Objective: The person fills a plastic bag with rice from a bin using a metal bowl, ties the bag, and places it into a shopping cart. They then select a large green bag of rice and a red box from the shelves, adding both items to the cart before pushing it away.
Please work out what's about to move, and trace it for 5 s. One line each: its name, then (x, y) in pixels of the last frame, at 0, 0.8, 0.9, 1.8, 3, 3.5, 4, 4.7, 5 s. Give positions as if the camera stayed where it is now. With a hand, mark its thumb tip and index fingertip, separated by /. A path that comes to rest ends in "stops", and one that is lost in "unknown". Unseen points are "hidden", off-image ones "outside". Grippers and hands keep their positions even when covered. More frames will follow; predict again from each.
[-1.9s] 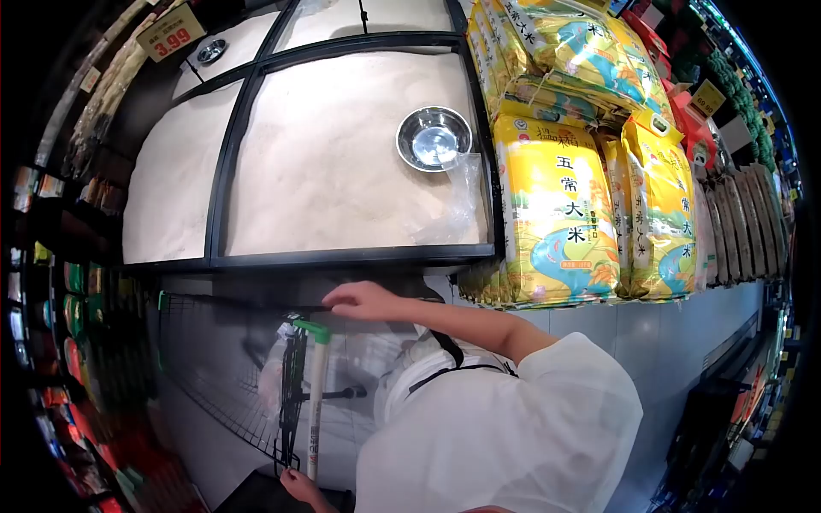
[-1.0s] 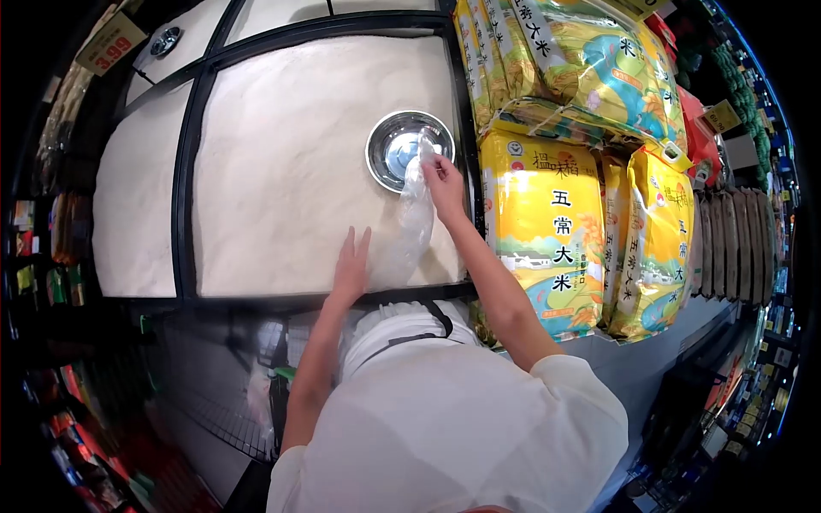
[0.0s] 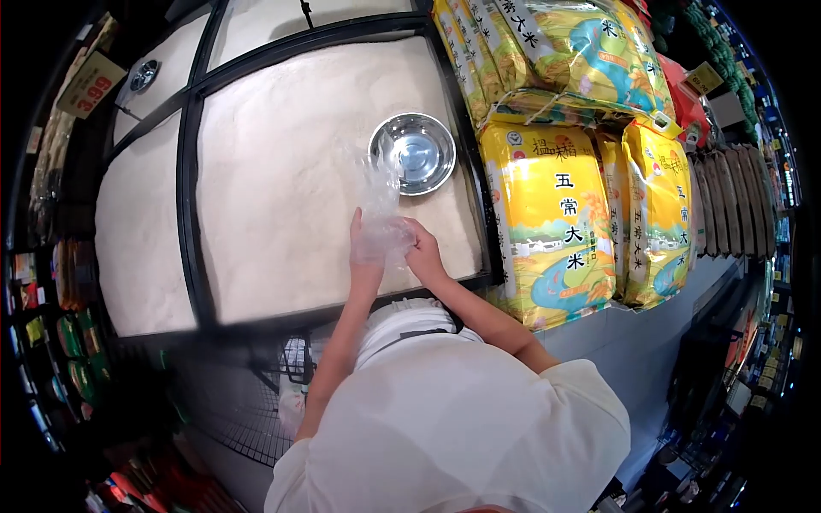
clear plastic bag: (378, 212) (349, 232) (340, 247) (363, 261) (335, 239) (349, 235) (350, 227) (353, 218) (347, 235)
metal bowl: (412, 154) (412, 154) (412, 154) (412, 154) (411, 160) (425, 156) (422, 191) (443, 173) (403, 192)
left hand: (390, 237)/(371, 212) (308, 238)/(309, 235) (294, 239)/(297, 236) (331, 261)/(336, 254) (328, 277)/(325, 243) (330, 274)/(343, 258) (364, 269)/(324, 234) (370, 256)/(330, 225) (375, 251)/(332, 221)
right hand: (394, 243)/(392, 218) (397, 225)/(388, 229) (386, 244)/(379, 248) (405, 222)/(400, 225) (423, 185)/(415, 196) (448, 181)/(454, 176) (440, 217)/(439, 221) (462, 212)/(456, 219) (429, 223)/(425, 234)

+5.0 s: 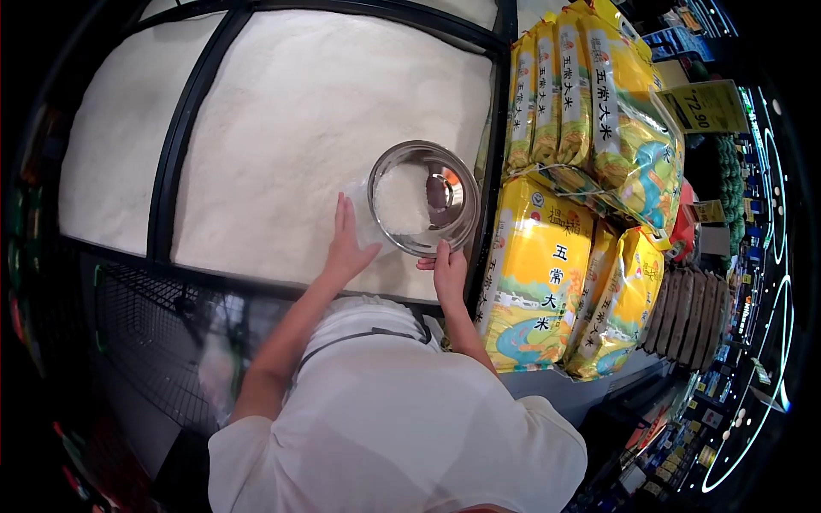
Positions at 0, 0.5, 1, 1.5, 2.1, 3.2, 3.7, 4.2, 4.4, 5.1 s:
clear plastic bag: (364, 221) (366, 236) (363, 237) (367, 217) (373, 213) (360, 227) (366, 233) (369, 220) (370, 223) (381, 214)
metal bowl: (423, 198) (384, 201) (377, 201) (441, 198) (425, 217) (390, 210) (391, 204) (433, 169) (435, 173) (429, 176)
left hand: (377, 245)/(345, 197) (367, 245)/(331, 201) (364, 247)/(329, 205) (366, 252)/(338, 206) (369, 247)/(341, 203) (366, 245)/(335, 202) (362, 246)/(332, 205) (361, 246)/(333, 205) (360, 247)/(335, 205) (353, 245)/(347, 203)
right hand: (442, 240)/(432, 247) (415, 241)/(436, 214) (414, 240)/(435, 211) (460, 236)/(481, 218) (440, 247)/(433, 249) (418, 250)/(438, 227) (423, 248)/(446, 218) (449, 203)/(446, 204) (444, 205)/(439, 202) (407, 225)/(402, 221)

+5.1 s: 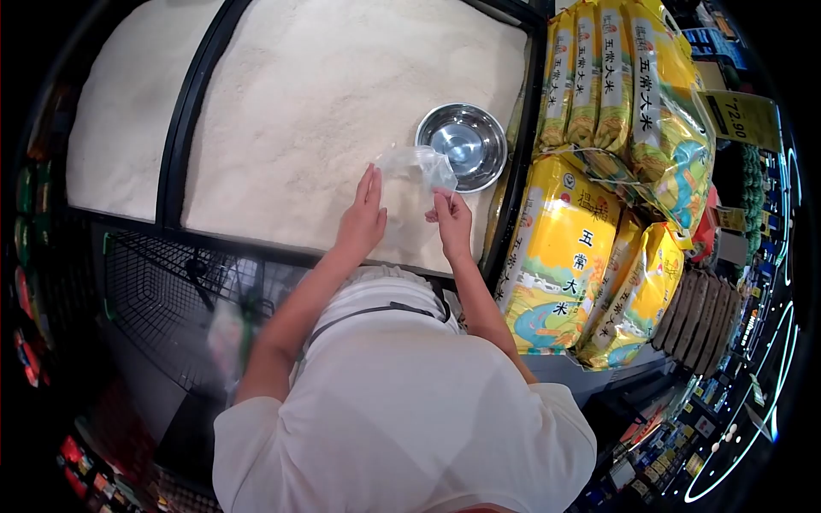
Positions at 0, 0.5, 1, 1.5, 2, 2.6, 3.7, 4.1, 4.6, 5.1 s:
clear plastic bag: (412, 182) (440, 196) (442, 199) (438, 209) (440, 218) (485, 214) (425, 214) (411, 220) (408, 211) (406, 214)
left hand: (381, 213)/(377, 169) (385, 196)/(394, 168) (360, 175)/(364, 164) (416, 211)/(429, 193) (435, 207)/(446, 200) (489, 272)/(520, 247) (406, 217)/(417, 216) (418, 187)/(426, 203) (407, 186)/(415, 188) (426, 228)/(411, 211)
right hand: (438, 196)/(433, 192) (499, 202)/(494, 191) (530, 220)/(527, 212) (468, 204)/(459, 197) (437, 242)/(472, 186) (466, 198)/(451, 191) (486, 175)/(479, 178) (453, 168)/(443, 173) (410, 215)/(415, 199) (405, 216)/(414, 203)

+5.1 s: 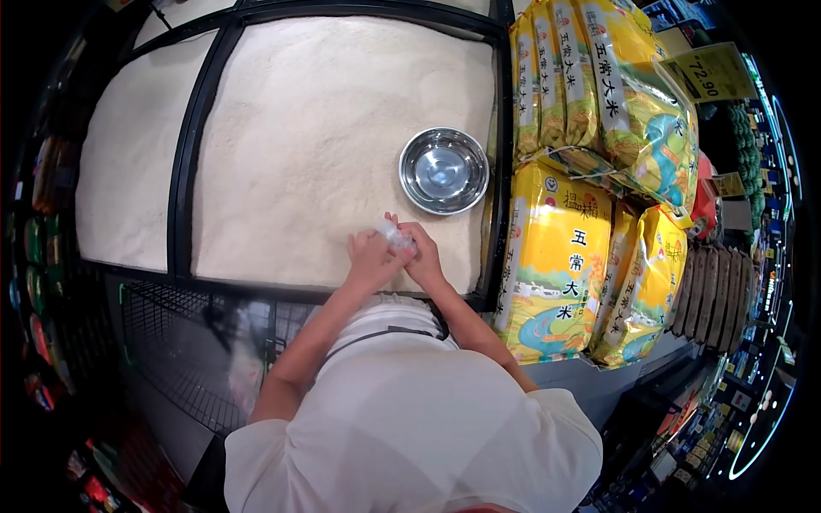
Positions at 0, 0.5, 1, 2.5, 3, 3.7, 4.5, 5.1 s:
left hand: (412, 257)/(397, 243) (402, 250)/(394, 228) (398, 246)/(396, 235) (396, 232)/(399, 223) (399, 232)/(402, 219) (389, 229)/(389, 221) (395, 236)/(395, 215) (390, 228)/(396, 227)
right hand: (391, 248)/(398, 234) (401, 235)/(407, 231) (402, 245)/(406, 237) (397, 233)/(401, 218) (399, 227)/(406, 214) (393, 240)/(395, 218) (404, 234)/(410, 226) (403, 239)/(402, 232)

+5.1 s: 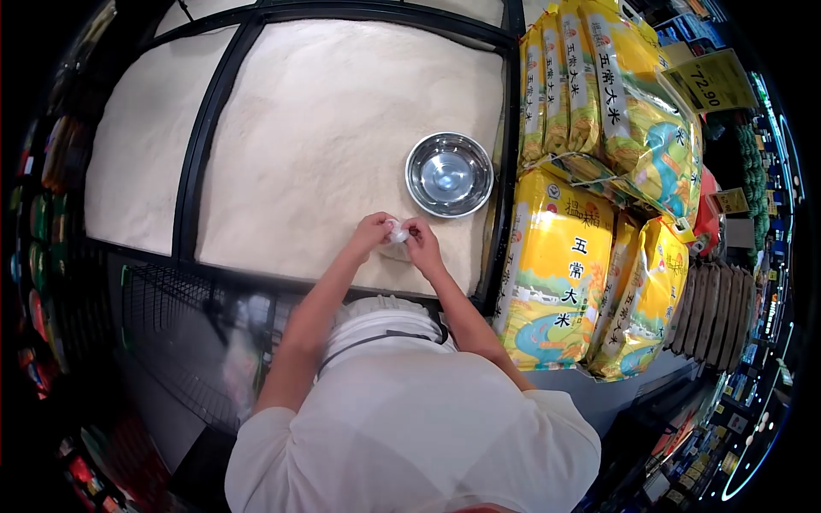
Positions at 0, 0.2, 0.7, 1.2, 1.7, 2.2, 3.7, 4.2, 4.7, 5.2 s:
clear plastic bag: (396, 242) (397, 243) (400, 242) (393, 256) (214, 389) (193, 375) (229, 331) stops
shopping cart with green trim: (195, 346) (195, 346) (195, 346) (195, 346) (195, 346) (183, 394) (188, 388) (195, 394) (189, 394) (160, 386)
left hand: (391, 224)/(397, 223) (389, 225)/(397, 224) (398, 243)/(398, 229) (386, 254)/(384, 246) (203, 395)/(195, 391) (190, 375)/(185, 372) (226, 436)/(210, 429) (266, 458)/(246, 452) (253, 458)/(236, 452) (212, 450)/(199, 443)
right hand: (403, 235)/(403, 228) (402, 238)/(403, 230) (405, 235)/(407, 228) (398, 247)/(401, 241) (253, 392)/(242, 373) (246, 411)/(235, 403) (254, 408)/(251, 405) (257, 412)/(265, 407) (245, 413)/(253, 408) (201, 408)/(210, 404)

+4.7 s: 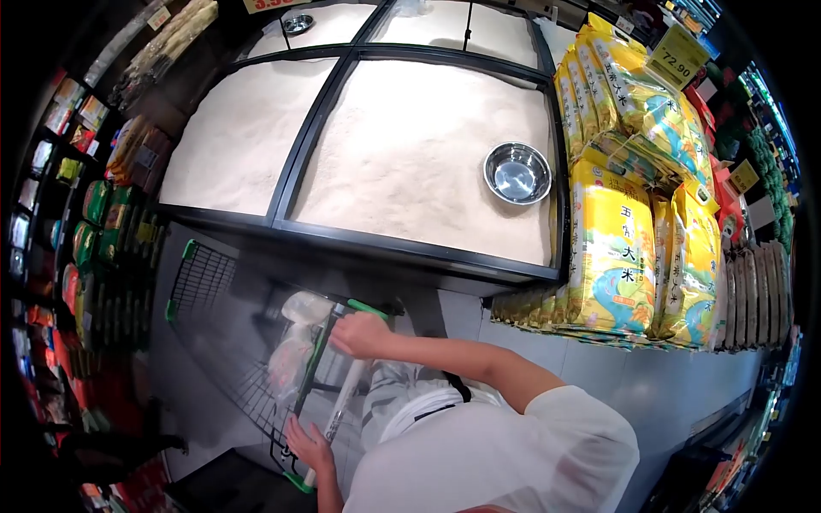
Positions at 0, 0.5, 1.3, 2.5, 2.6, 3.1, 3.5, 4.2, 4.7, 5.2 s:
shopping cart with green trim: (259, 336) (235, 327) (175, 311) (158, 280) (154, 279) (147, 238) (154, 206) (167, 170) (175, 148) (181, 127)
left hand: (312, 426)/(293, 417) (260, 415)/(246, 405) (160, 383)/(152, 374) (121, 334)/(116, 323) (115, 329)/(111, 318) (98, 290)/(98, 282) (101, 257)/(101, 249) (104, 213)/(106, 203) (112, 185)/(113, 176) (124, 158)/(126, 150)
right hand: (335, 340)/(346, 337) (277, 340)/(289, 338) (165, 317)/(175, 318) (130, 297)/(138, 297) (122, 294)/(130, 295) (105, 273)/(111, 275) (105, 245)/(110, 247) (107, 214)/(111, 215) (110, 187)/(113, 190) (127, 155)/(129, 160)

